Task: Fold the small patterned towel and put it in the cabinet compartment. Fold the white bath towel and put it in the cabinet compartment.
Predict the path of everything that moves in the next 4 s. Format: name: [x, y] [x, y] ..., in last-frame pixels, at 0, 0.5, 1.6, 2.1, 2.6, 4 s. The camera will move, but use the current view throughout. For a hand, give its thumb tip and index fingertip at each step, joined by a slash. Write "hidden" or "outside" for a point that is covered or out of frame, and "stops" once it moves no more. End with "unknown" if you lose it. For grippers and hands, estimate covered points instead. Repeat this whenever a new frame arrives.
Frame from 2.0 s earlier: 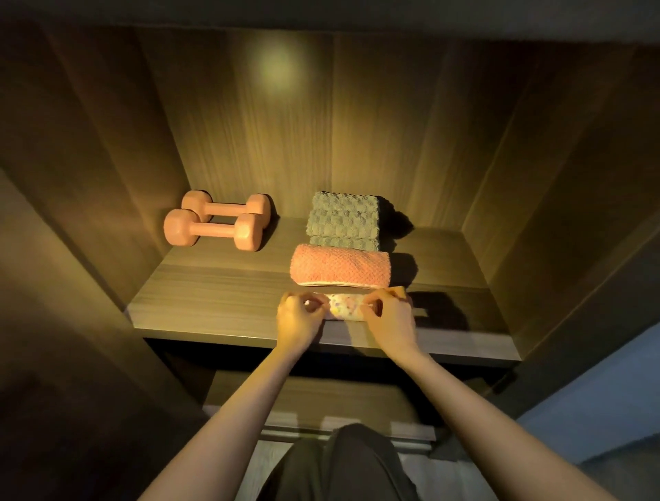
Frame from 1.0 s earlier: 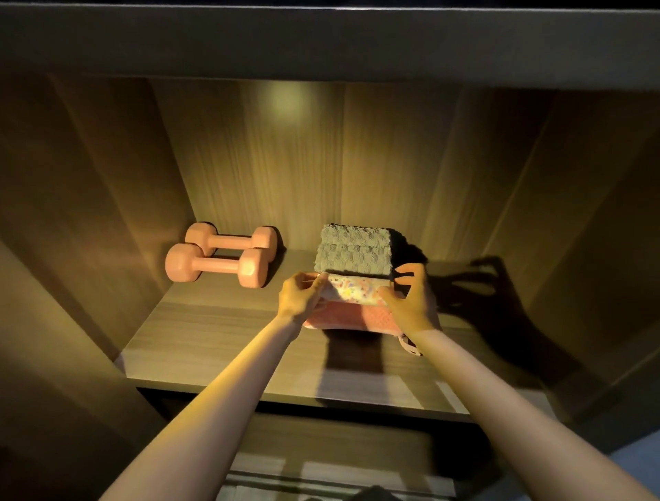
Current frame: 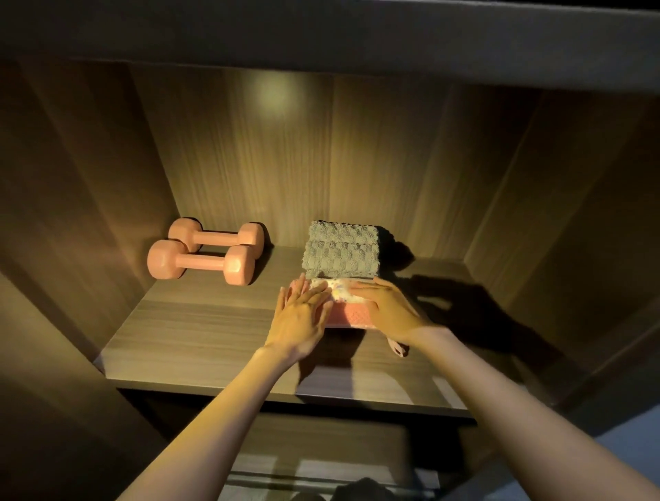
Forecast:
small patterned towel: [339, 290] [358, 287] [358, 287] [358, 287] hidden hidden
left hand: [330, 300]/[332, 283] [378, 314]/[370, 271] outside unknown
right hand: [369, 299]/[345, 287] [441, 336]/[424, 293] outside unknown

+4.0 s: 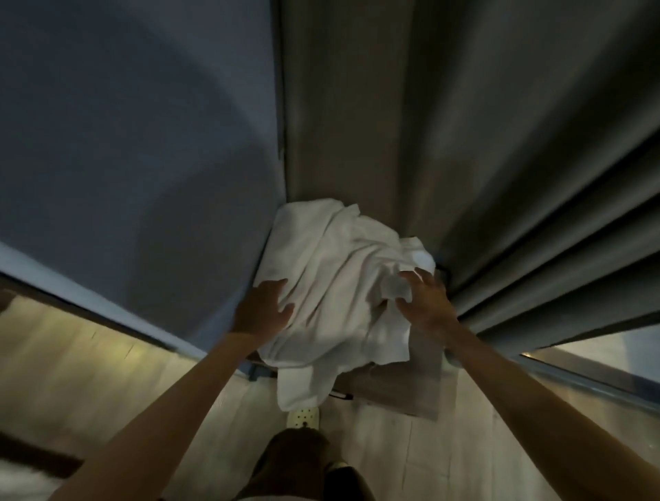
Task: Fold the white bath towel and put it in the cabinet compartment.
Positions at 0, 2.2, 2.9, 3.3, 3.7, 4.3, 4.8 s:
white bath towel: [340, 289] [357, 333] [375, 322] [377, 327] [372, 324] [405, 326] [416, 337]
left hand: [293, 302]/[285, 277] [339, 341]/[320, 288] [382, 272]/[367, 281] [371, 306]/[364, 285] [369, 344]/[371, 339] [411, 321]/[369, 302] [429, 332]/[406, 311]
right hand: [396, 298]/[402, 270] [343, 274]/[334, 276] [437, 312]/[457, 297] [404, 291]/[399, 293] [378, 263]/[376, 242] [494, 287]/[486, 288] [506, 291]/[499, 292]

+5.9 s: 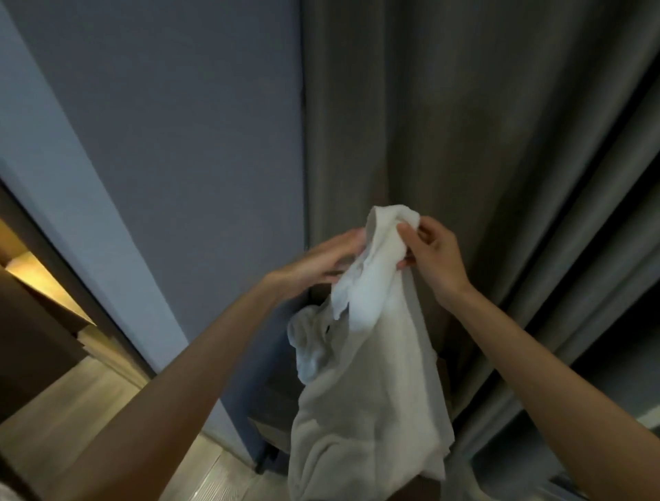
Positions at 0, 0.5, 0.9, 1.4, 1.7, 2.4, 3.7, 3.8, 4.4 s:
white bath towel: [376, 346] [357, 349] [348, 371] [344, 368] [346, 364] [356, 364] [368, 317] [373, 311] [374, 325]
left hand: [368, 233]/[370, 233] [314, 212]/[316, 219] [322, 250]/[324, 237] [303, 261]/[280, 224] [336, 262]/[334, 240] [331, 229]/[330, 228] [335, 224]/[319, 209] [339, 241]/[313, 202] [386, 233]/[389, 229]
right hand: [400, 226]/[396, 226] [379, 243]/[389, 225] [300, 330]/[312, 310] [361, 262]/[364, 263] [350, 251]/[348, 246] [370, 315]/[374, 320] [426, 259]/[419, 264] [457, 214]/[447, 214] [392, 228]/[397, 223]

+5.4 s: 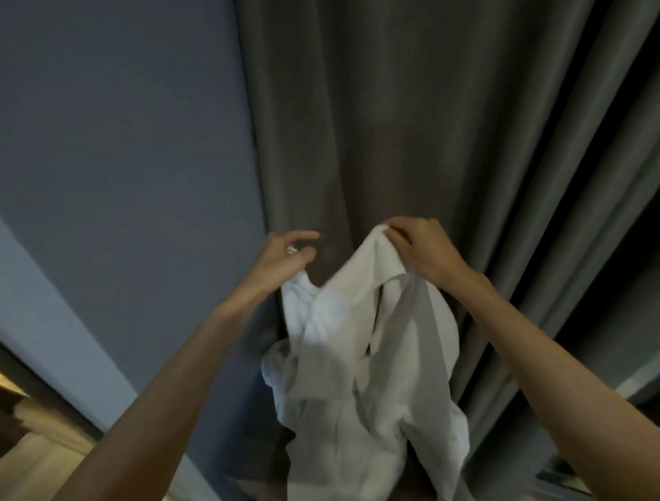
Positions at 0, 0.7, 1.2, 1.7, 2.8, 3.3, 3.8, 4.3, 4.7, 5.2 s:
white bath towel: [369, 351] [363, 375] [370, 349] [369, 372] [382, 351] [344, 362] [332, 366] [355, 346] [375, 343] [364, 378]
left hand: [314, 252]/[317, 237] [347, 262]/[349, 266] [302, 271]/[304, 255] [363, 274]/[360, 279] [386, 287]/[372, 254] [341, 273]/[340, 278] [319, 275]/[316, 293] [281, 250]/[292, 230] [320, 194]/[317, 177] [334, 258]/[325, 263]
right hand: [386, 228]/[376, 227] [381, 322]/[380, 313] [428, 242]/[425, 245] [375, 281]/[379, 260] [378, 258]/[380, 253] [393, 320]/[418, 330] [376, 346]/[380, 352] [437, 205]/[428, 209] [391, 222]/[392, 229] [368, 290]/[362, 279]

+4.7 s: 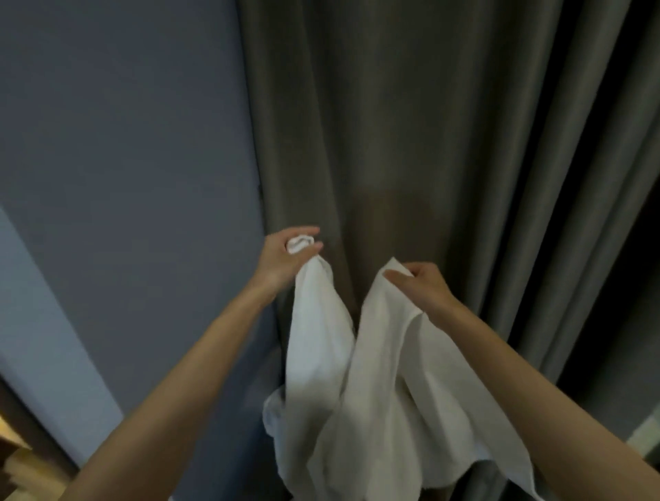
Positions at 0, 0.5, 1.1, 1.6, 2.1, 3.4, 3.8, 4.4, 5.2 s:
white bath towel: [371, 387] [361, 425] [363, 428] [365, 431] [367, 434] [396, 337] [356, 338] [362, 385] [371, 408]
left hand: [317, 245]/[315, 230] [331, 303]/[322, 309] [356, 320]/[355, 324] [359, 327]/[365, 326] [370, 336]/[365, 332] [295, 261]/[301, 254] [272, 247]/[283, 233] [269, 296]/[272, 296] [290, 330]/[293, 336]
right hand: [384, 269]/[385, 275] [363, 335]/[358, 324] [366, 329]/[378, 344] [375, 325]/[380, 339] [376, 332]/[374, 322] [522, 199]/[522, 195] [506, 220]/[506, 218] [505, 301]/[503, 301] [514, 334]/[513, 329]

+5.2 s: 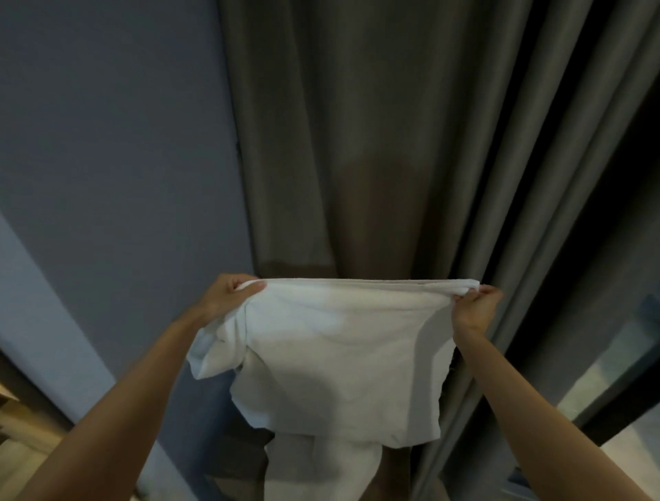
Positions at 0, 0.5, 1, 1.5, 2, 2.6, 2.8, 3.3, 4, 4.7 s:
white bath towel: [340, 356] [337, 362] [331, 375] [347, 353] [339, 339] [338, 349] [337, 344] [315, 292] [319, 286] [327, 301]
left hand: [265, 284]/[268, 290] [291, 267]/[297, 275] [331, 292]/[335, 291] [317, 315]/[314, 294] [267, 249]/[274, 237] [268, 328]/[288, 294] [264, 295]/[269, 269] [205, 189]/[211, 189] [209, 207]/[228, 196] [336, 196]/[330, 199]
right hand: [477, 292]/[477, 288] [445, 319]/[444, 300] [349, 302]/[344, 300] [410, 247]/[394, 246] [420, 251]/[406, 252] [418, 247]/[407, 241] [415, 244]/[406, 239] [411, 178]/[400, 168] [400, 168]/[391, 163] [344, 192]/[335, 189]

